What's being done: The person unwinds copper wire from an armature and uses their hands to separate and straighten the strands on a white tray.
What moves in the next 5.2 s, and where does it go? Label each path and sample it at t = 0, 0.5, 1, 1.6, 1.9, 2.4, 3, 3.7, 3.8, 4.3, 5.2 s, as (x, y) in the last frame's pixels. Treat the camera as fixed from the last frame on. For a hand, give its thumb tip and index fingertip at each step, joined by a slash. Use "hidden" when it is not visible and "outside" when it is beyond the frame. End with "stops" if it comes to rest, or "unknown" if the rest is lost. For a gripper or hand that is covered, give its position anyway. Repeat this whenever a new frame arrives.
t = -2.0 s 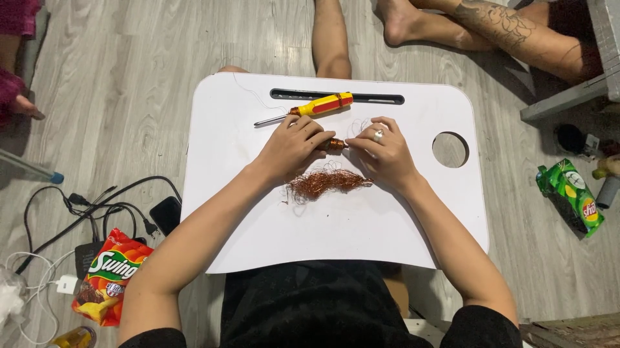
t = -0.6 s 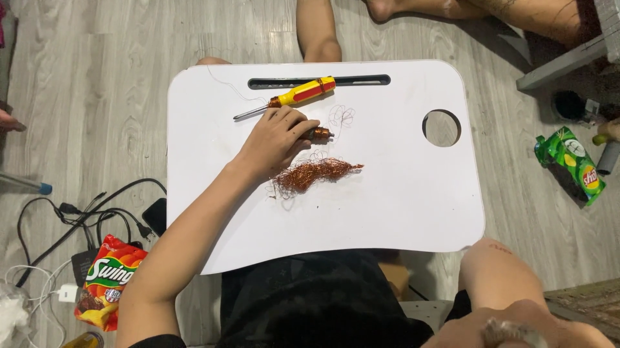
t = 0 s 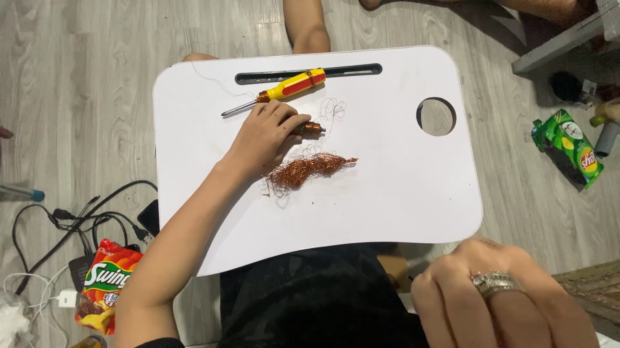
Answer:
copper-wound motor armature: (305, 129) (300, 126) (288, 125) stops
left hand: (301, 137)/(307, 118) (297, 126)/(300, 112) (310, 156)/(311, 153) (269, 114)/(279, 109) (249, 90)/(253, 89) (183, 85)/(188, 59) (226, 85)/(209, 58) (221, 107)/(210, 86) (224, 108)/(213, 90) (226, 106)/(216, 93) (244, 108)/(205, 83)
right hand: (544, 339)/outside (389, 139)/(385, 127) (313, 163)/(300, 158) (352, 123)/(337, 113) (369, 105)/(352, 98) (359, 106)/(347, 101) (355, 106)/(346, 102) (350, 106)/(367, 126) (348, 103)/(367, 125) (358, 91)/(358, 68) (351, 102)/(371, 106)

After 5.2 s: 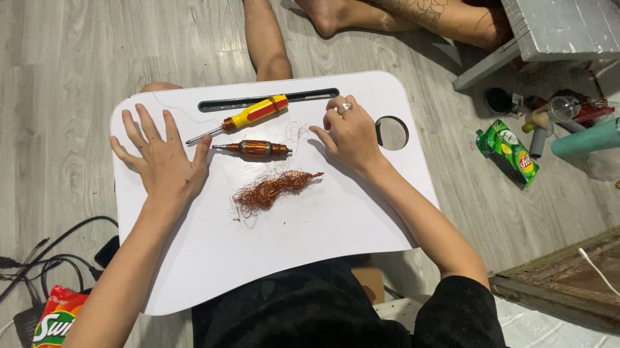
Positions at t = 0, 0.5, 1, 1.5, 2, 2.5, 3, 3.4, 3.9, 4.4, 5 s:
left hand: (208, 133)/(165, 110) (205, 133)/(154, 106) (206, 132)/(163, 114) (203, 131)/(162, 112) (198, 132)/(155, 112) (196, 133)/(148, 101) (199, 133)/(155, 112) (199, 134)/(157, 117) (196, 136)/(136, 102) (196, 134)/(158, 117) (198, 134)/(151, 112)
right hand: (313, 123)/(331, 126) (311, 128)/(311, 110) (309, 127)/(328, 139) (311, 122)/(311, 103) (303, 123)/(323, 138) (313, 126)/(320, 114) (309, 120)/(325, 137) (302, 127)/(312, 119) (308, 126)/(316, 119) (311, 122)/(323, 116) (307, 122)/(317, 115)

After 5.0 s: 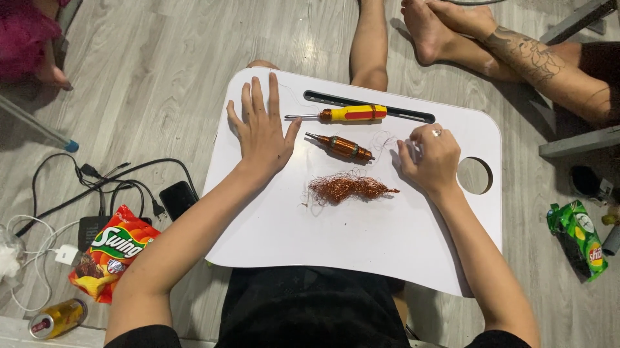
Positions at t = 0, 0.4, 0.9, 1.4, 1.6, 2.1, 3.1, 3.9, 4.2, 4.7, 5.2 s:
left hand: (302, 120)/(272, 89) (303, 120)/(274, 96) (301, 119)/(273, 90) (298, 121)/(270, 93) (297, 119)/(268, 92) (297, 119)/(268, 79) (296, 124)/(258, 87) (295, 124)/(269, 94) (296, 124)/(264, 82) (299, 120)/(271, 95) (309, 122)/(292, 87)
right hand: (400, 140)/(413, 137) (406, 150)/(426, 155) (411, 143)/(420, 109) (416, 149)/(421, 156) (411, 142)/(423, 129) (407, 131)/(415, 127) (408, 137)/(420, 136) (429, 141)/(442, 112) (408, 136)/(420, 137) (412, 148)/(432, 146) (408, 137)/(418, 129)

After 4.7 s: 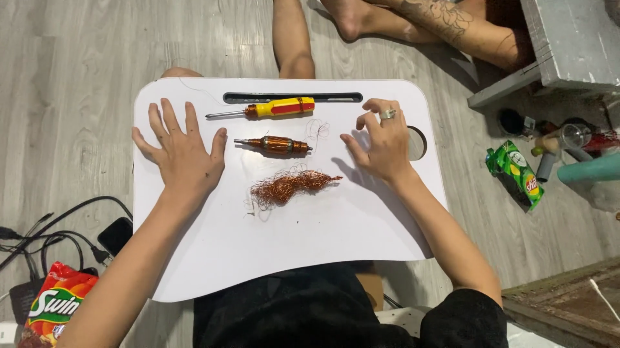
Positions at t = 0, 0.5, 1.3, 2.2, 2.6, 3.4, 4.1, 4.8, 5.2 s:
copper-wound motor armature: (276, 145) (276, 145) (276, 145) (276, 145) (276, 145) (292, 152) (277, 129) (226, 105) (198, 97)
thin copper wire strand: (317, 130) (317, 130) (317, 130) (317, 130) (317, 130) (319, 137) (322, 146) (319, 151) (310, 143)
left hand: (223, 131)/(188, 111) (234, 132)/(204, 99) (264, 126)/(262, 109) (251, 119)/(257, 109) (262, 121)/(270, 109) (295, 162)/(296, 142) (277, 133)/(282, 119) (211, 96)/(235, 92) (184, 93)/(205, 85)
right hand: (340, 135)/(359, 129) (336, 125)/(344, 115) (331, 120)/(348, 141) (330, 121)/(346, 140) (340, 120)/(347, 128) (318, 149)/(313, 144) (341, 161)/(341, 165) (350, 154)/(351, 160) (364, 131)/(362, 126)

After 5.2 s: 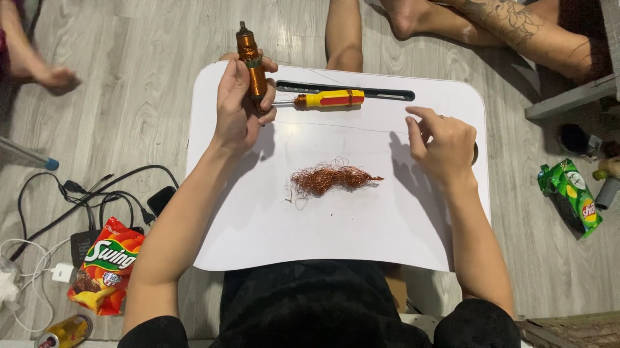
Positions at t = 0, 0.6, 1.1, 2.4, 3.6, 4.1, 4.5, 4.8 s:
copper-wound motor armature: (253, 70) (296, 105) (319, 119) (316, 145) (322, 146) (314, 144) (308, 147) (302, 149)
tangled copper wire bundle: (331, 180) (331, 180) (331, 180) (331, 180) (441, 90) (409, 98) (399, 118) (399, 118)
thin copper wire strand: (354, 129) (368, 139) hidden hidden (368, 198) stops
left hand: (244, 63)/(263, 57) (300, 100)/(301, 96) (326, 119)/(327, 114) (308, 150)/(310, 128) (328, 149)/(322, 137) (327, 146)/(313, 133) (314, 151)/(301, 138) (301, 154)/(294, 143)
right hand: (411, 121)/(410, 116) (406, 129)/(433, 101) (393, 139)/(376, 126) (364, 169)/(348, 161) (436, 104)/(445, 96) (369, 141)/(377, 129) (357, 211)/(362, 190) (358, 176)/(363, 168)

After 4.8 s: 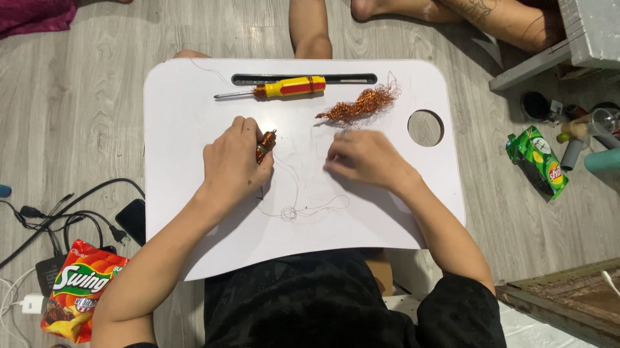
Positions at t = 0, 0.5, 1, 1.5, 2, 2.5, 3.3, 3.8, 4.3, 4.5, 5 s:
copper-wound motor armature: (263, 149) (242, 139) (242, 139) hidden hidden hidden hidden hidden hidden hidden hidden
tangled copper wire bundle: (360, 105) (372, 92) (385, 88) stops
thin copper wire strand: (291, 210) (291, 210) (303, 179) (302, 146) (305, 154) (302, 154) (302, 145) (300, 153) (315, 184) (318, 182) (321, 179)
left hand: (265, 153)/(256, 143) (283, 179)/(299, 167) (291, 182)/(295, 178) (297, 146)/(300, 143) (305, 157)/(308, 150) (308, 163)/(307, 151) (302, 151)/(303, 142) (300, 149)/(301, 148) stops
right hand: (327, 169)/(331, 161) (368, 100)/(359, 91) (330, 157)/(316, 161) (321, 152)/(315, 128) (323, 145)/(316, 141) (323, 146)/(317, 143) (326, 141)/(329, 142) (318, 149)/(318, 147) (390, 211)/(406, 248) (379, 255)/(404, 272) (480, 300)/(459, 300)

